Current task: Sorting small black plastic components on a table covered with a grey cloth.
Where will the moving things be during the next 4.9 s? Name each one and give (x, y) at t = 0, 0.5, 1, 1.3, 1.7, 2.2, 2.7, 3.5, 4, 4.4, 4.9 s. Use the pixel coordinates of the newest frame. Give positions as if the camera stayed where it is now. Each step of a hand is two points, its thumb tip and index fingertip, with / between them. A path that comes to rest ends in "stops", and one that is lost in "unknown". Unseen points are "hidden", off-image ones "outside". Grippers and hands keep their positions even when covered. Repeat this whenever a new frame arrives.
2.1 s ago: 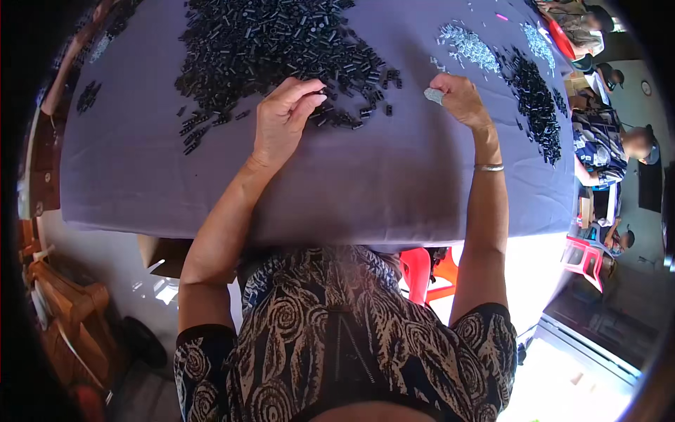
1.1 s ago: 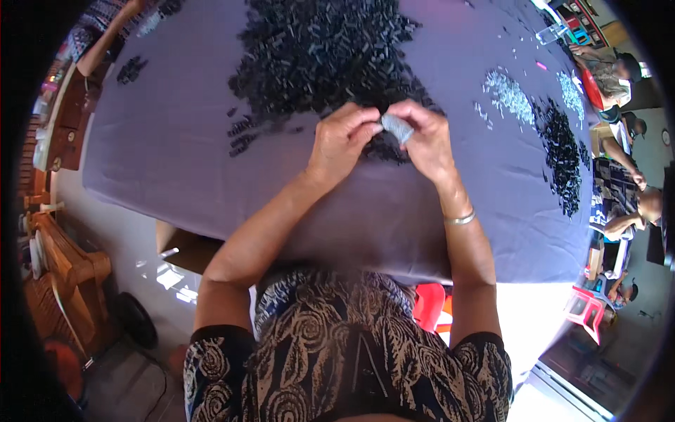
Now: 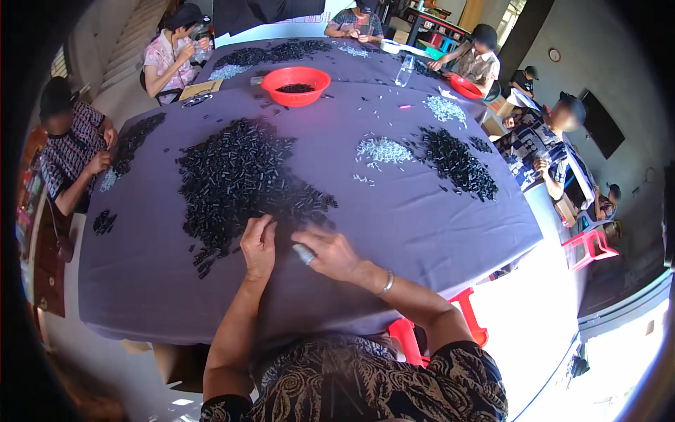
small black plastic component: hidden hidden hidden hidden hidden hidden hidden (271, 211) (277, 216) (290, 221) (295, 225)
left hand: (271, 225)/(270, 217) (272, 217)/(271, 211) (266, 218)/(264, 210) (266, 214)/(264, 207) (271, 224)/(270, 215) (269, 215)/(266, 207) (265, 213)/(260, 207) (273, 214)/(270, 207) (278, 219)/(274, 211) (291, 224)/(288, 216) (296, 230)/(294, 222)
right hand: (306, 250)/(297, 236) (386, 230)/(373, 239) (384, 235)/(383, 239) (384, 285)/(391, 261) (303, 398)/(313, 379) (312, 292)/(310, 283) (338, 187)/(337, 176) (340, 211)/(333, 205) (316, 221)/(309, 218) (317, 226)/(313, 221) (315, 220)/(310, 214)

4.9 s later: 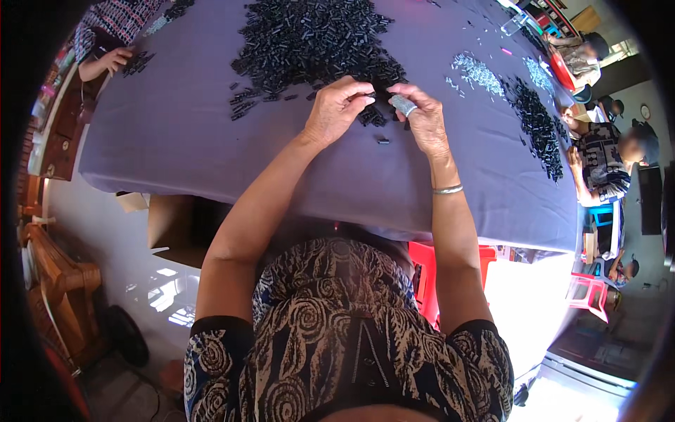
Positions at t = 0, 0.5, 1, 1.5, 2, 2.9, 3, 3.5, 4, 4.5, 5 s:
small black plastic component: (371, 95) (375, 100) (376, 101) (374, 100) (381, 108) (375, 95) (376, 95) (375, 99) (379, 95) (387, 99) hidden
left hand: (370, 100)/(372, 91) (371, 106)/(374, 95) (372, 106)/(375, 94) (368, 104)/(371, 94) (377, 110)/(382, 100) (371, 101)/(372, 93) (373, 102)/(374, 95) (374, 106)/(376, 98) (375, 102)/(377, 92) (380, 106)/(383, 95) (381, 113)/(384, 104)
right hand: (395, 99)/(391, 90) (393, 98)/(391, 92) (390, 98)/(387, 93) (383, 100)/(379, 98) (389, 104)/(385, 101) (409, 85)/(393, 92) (401, 88)/(389, 95) (386, 98)/(380, 93) (405, 84)/(394, 107) (397, 86)/(390, 115) (388, 95)/(377, 111)

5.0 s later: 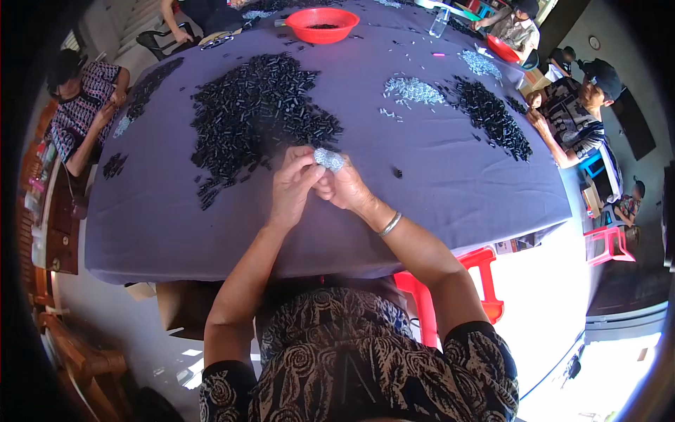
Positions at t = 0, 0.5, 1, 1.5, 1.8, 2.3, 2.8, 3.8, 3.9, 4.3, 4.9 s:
left hand: (321, 170)/(321, 161) (312, 170)/(314, 162) (250, 193)/(246, 185) (217, 197)/(208, 185) (243, 206)/(239, 196) (308, 201)/(305, 187) (321, 191)/(322, 176) (287, 181)/(296, 164) (280, 182)/(290, 167) (265, 178)/(278, 163) (264, 182)/(277, 170)
right hand: (320, 153)/(316, 170) (316, 149)/(309, 169) (344, 128)/(335, 165) (361, 124)/(364, 148) (403, 131)/(404, 131) (354, 168)/(351, 166) (345, 136)/(347, 131) (332, 153)/(323, 147) (339, 150)/(332, 146) (315, 156)/(306, 149) (340, 146)/(335, 143)

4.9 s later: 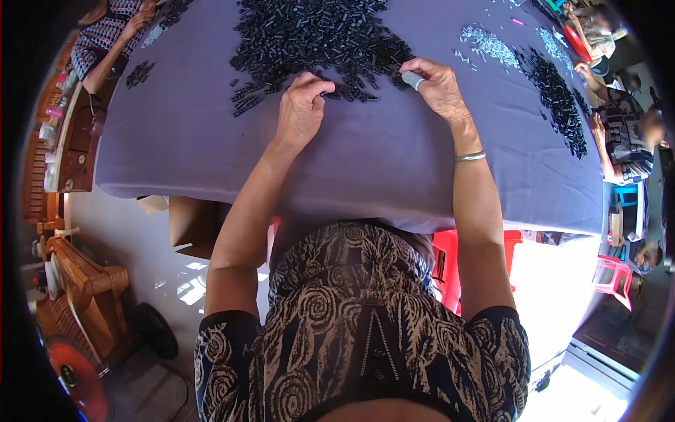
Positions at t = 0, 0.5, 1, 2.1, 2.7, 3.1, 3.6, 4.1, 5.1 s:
left hand: (313, 95)/(331, 85) (303, 88)/(317, 75) (324, 98)/(333, 89) (336, 98)/(340, 90) (336, 102)/(338, 90) (334, 98)/(335, 85) (340, 98)/(342, 89) (342, 96)/(344, 92) (344, 105)/(348, 98)
right hand: (407, 77)/(402, 71) (395, 80)/(391, 74) (390, 81)/(385, 74) (369, 93)/(367, 85) (353, 101)/(348, 100) (353, 98)/(344, 104) (354, 98)/(354, 93) (358, 104)/(351, 99) (358, 99)/(355, 99)

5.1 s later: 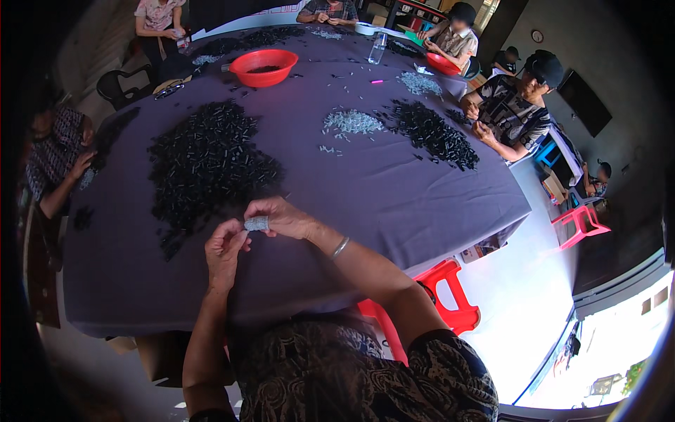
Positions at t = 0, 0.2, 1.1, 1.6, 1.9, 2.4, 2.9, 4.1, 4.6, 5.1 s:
right hand: (252, 225)/(249, 225) (251, 224)/(249, 224) (252, 227)/(251, 226) (248, 229)/(245, 231) (260, 215)/(255, 217) (255, 209)/(255, 223) (255, 220)/(255, 225) (266, 201)/(262, 202) (344, 149)/(346, 144) (283, 189)/(279, 185)

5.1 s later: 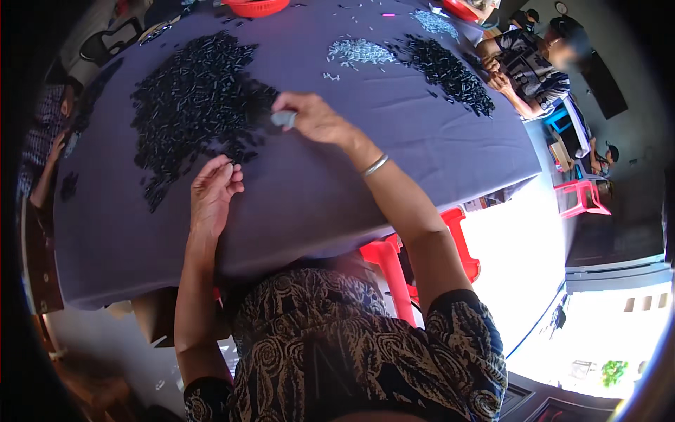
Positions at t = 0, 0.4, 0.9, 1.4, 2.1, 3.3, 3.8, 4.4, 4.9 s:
small black plastic component: hidden (243, 151) (243, 152) (247, 154) (245, 153) (246, 157) (253, 162) hidden hidden
left hand: (228, 167)/(228, 156) (237, 155)/(239, 149) (235, 156)/(238, 152) (243, 158)/(245, 154) (242, 159)/(244, 153) (242, 160)/(246, 153) (252, 168)/(254, 159) (223, 157)/(224, 148) (225, 156)/(226, 148)
right hand: (285, 117)/(281, 113) (258, 133)/(252, 130) (252, 146)/(248, 145) (252, 147)/(250, 146) (255, 150)/(250, 145) (254, 155)/(247, 147) (259, 151)/(253, 146) (277, 154)/(277, 149) (270, 144)/(265, 137)

